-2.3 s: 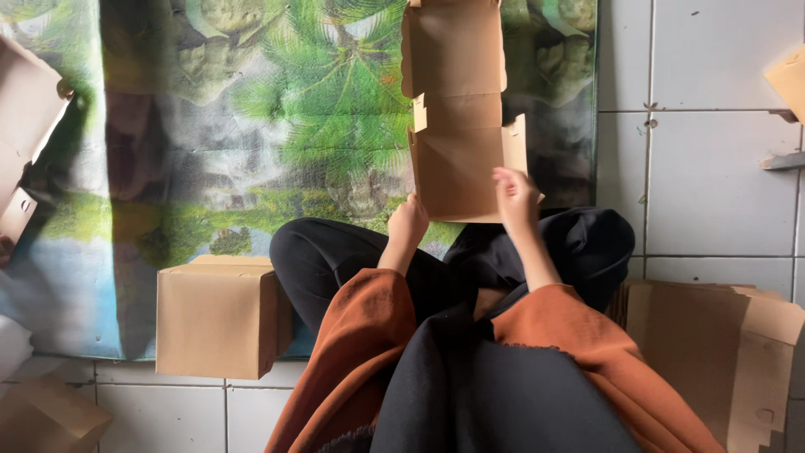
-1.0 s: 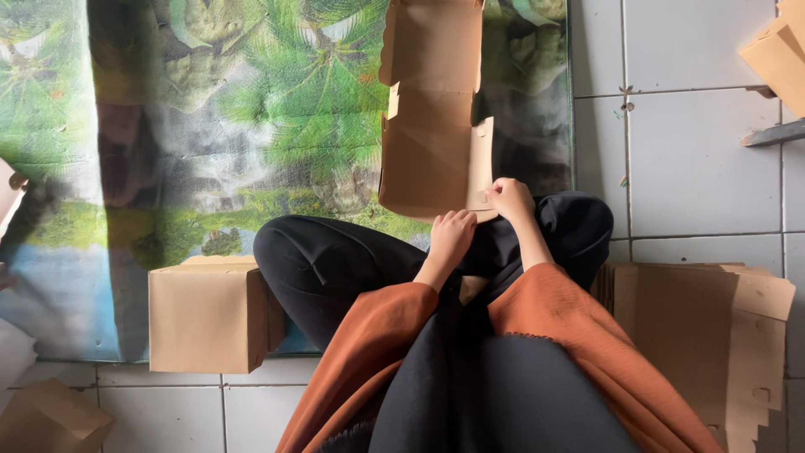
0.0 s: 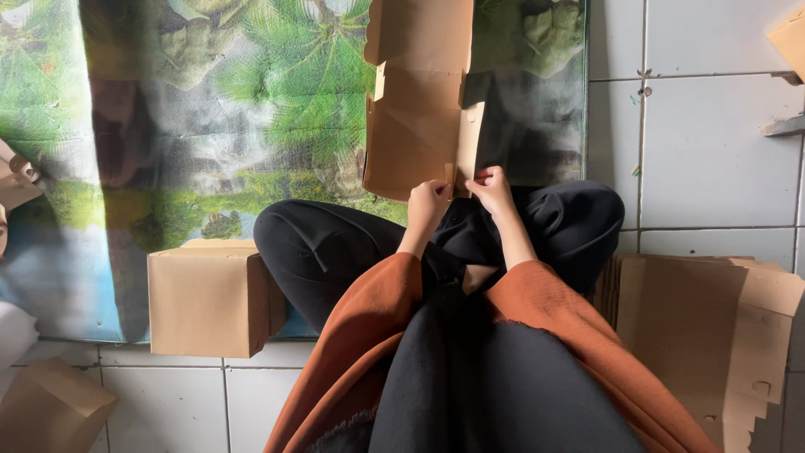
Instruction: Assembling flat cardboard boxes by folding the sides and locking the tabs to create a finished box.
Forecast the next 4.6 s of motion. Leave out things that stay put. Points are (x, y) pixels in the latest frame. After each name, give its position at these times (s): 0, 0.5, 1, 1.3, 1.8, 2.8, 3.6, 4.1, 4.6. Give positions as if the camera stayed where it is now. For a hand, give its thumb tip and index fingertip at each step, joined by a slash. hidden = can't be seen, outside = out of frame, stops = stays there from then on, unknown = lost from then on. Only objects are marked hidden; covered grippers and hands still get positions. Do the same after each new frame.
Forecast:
left hand: (447, 189)/(449, 191) (450, 185)/(452, 188) (454, 185)/(453, 192) (457, 190)/(452, 193) (459, 192)/(454, 195) (464, 189)/(460, 189) (466, 184)/(464, 182) (436, 170)/(436, 156) (386, 172)/(363, 169)
right hand: (466, 182)/(480, 174) (458, 182)/(476, 173) (461, 184)/(473, 176) (461, 185)/(474, 178) (463, 187)/(474, 179) (462, 182)/(467, 180) (469, 176)/(480, 178) (464, 183)/(480, 175) (468, 182)/(476, 194)

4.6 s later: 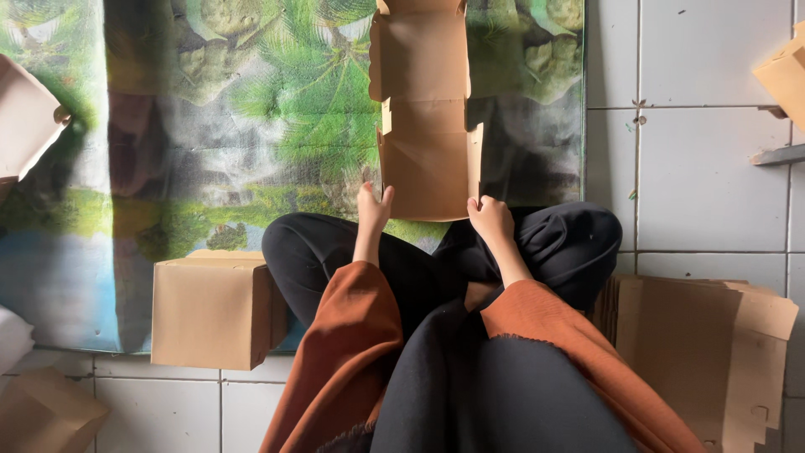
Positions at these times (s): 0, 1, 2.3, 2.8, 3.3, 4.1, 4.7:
brown cardboard box with scalloped lid: (425, 113) (427, 116) (428, 112) (424, 110) (424, 107) (431, 108) (442, 121)
left hand: (391, 188)/(369, 184) (388, 206)/(394, 206) (388, 203)/(395, 202) (388, 173)/(376, 165) (383, 148)/(375, 143) (383, 147)/(384, 140) (385, 151)/(386, 143)
right hand: (471, 200)/(478, 212) (481, 200)/(482, 207) (483, 197)/(482, 201) (481, 173)/(481, 156) (403, 106)/(401, 107) (406, 125)/(405, 120) (400, 146)/(402, 144)

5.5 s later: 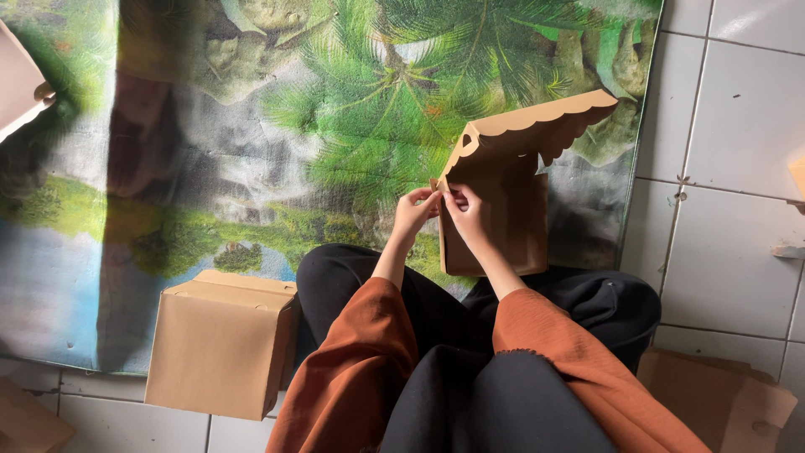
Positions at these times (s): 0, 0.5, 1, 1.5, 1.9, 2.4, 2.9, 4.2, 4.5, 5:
right hand: (443, 193)/(447, 186) (448, 196)/(449, 192) (446, 190)/(448, 184) (447, 189)/(449, 186) (444, 189)/(447, 181) (444, 190)/(447, 182) (451, 197)/(451, 185) (445, 185)/(447, 183) (469, 188)/(474, 184) (533, 247)/(558, 232)

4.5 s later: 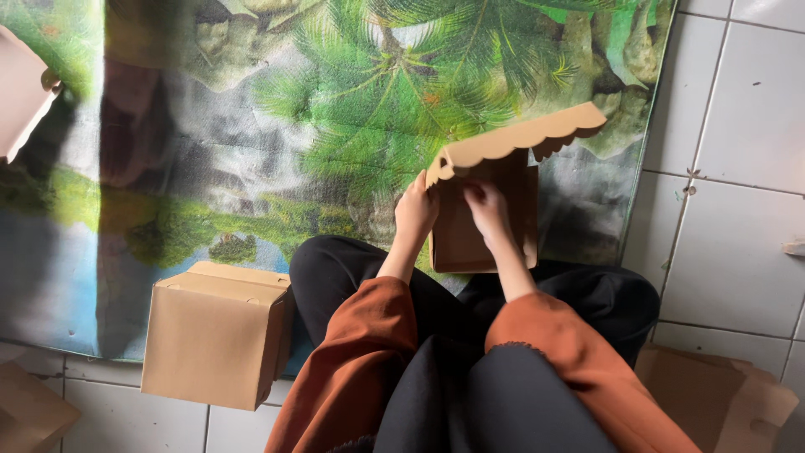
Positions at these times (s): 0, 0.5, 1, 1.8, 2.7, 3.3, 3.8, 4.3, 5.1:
brown cardboard box with scalloped lid: (492, 189) (486, 193) (494, 187) (507, 179) (500, 191) (501, 190) (498, 188) (511, 187) (498, 192)
left hand: (434, 190)/(425, 173) (427, 197)/(426, 188) (433, 192)/(433, 189) (458, 212)/(423, 189) (445, 262)/(432, 228) (426, 248)/(428, 243) (430, 247)/(429, 243) (512, 225)/(511, 211) (534, 187)/(530, 184)
right hand: (462, 185)/(468, 180) (528, 246)/(554, 230) (536, 252)/(533, 258) (540, 244)/(548, 237) (524, 257)/(538, 253) (531, 263)/(534, 268) (532, 262)/(533, 269) (558, 214)/(564, 208) (555, 188)/(547, 190)

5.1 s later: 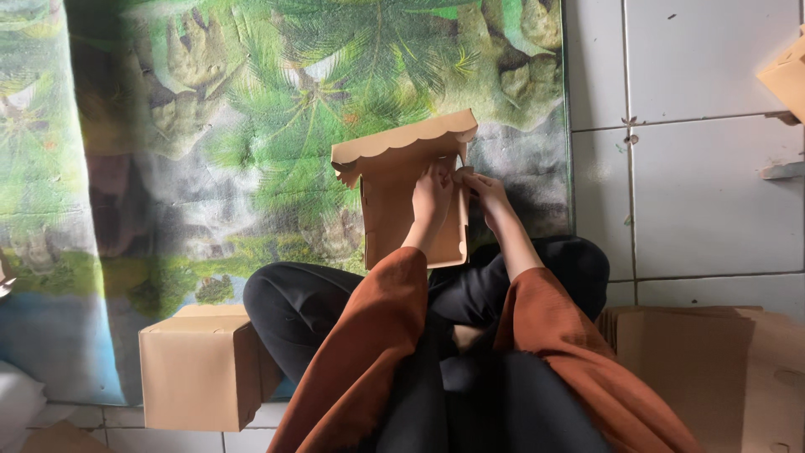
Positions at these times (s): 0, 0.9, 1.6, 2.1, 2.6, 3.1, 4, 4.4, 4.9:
brown cardboard box with scalloped lid: (410, 191) (408, 200) (412, 201) (412, 198) (409, 199) (414, 195) (428, 202) (420, 204) (412, 207)
left hand: (447, 178)/(444, 176) (453, 184)/(451, 179) (455, 186)/(452, 186) (460, 190)/(458, 187) (457, 175)/(454, 173) (461, 173)/(458, 169) (400, 223)/(398, 208) (389, 247)/(363, 231) (385, 252)/(359, 233)
right hand: (463, 175)/(461, 178) (455, 178)/(461, 183) (464, 170)/(463, 176) (463, 173)/(466, 178) (461, 174)/(467, 178) (459, 175)/(467, 168) (456, 183)/(468, 187) (460, 184)/(467, 200) (445, 187)/(471, 163)

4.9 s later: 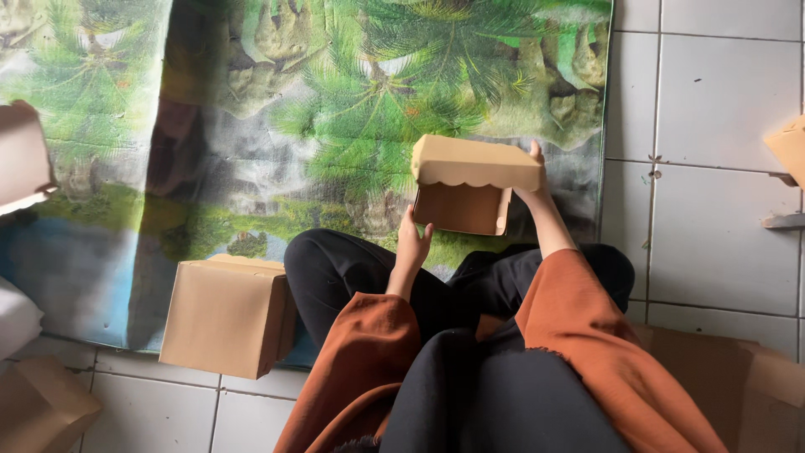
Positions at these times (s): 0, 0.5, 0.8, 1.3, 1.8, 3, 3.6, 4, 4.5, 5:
brown cardboard box with scalloped lid: (469, 184) (469, 187) (467, 187) (467, 187) (465, 181) (461, 179) (475, 167) (469, 166) (458, 182) (458, 187)
left hand: (431, 225)/(409, 204) (425, 224)/(410, 208) (399, 216)/(396, 206) (387, 180)/(405, 185) (399, 186)/(406, 186) (412, 191)/(394, 174) (434, 142)/(420, 118) (417, 133)/(414, 116) (390, 207)/(388, 179) (401, 198)/(397, 198)
right hand: (502, 171)/(526, 156) (516, 193)/(543, 172) (552, 189)/(544, 183) (524, 177)/(539, 170) (509, 209)/(517, 194) (496, 193)/(522, 160) (506, 135)/(509, 129) (511, 147)/(507, 136) (525, 168)/(501, 141) (511, 210)/(526, 188)

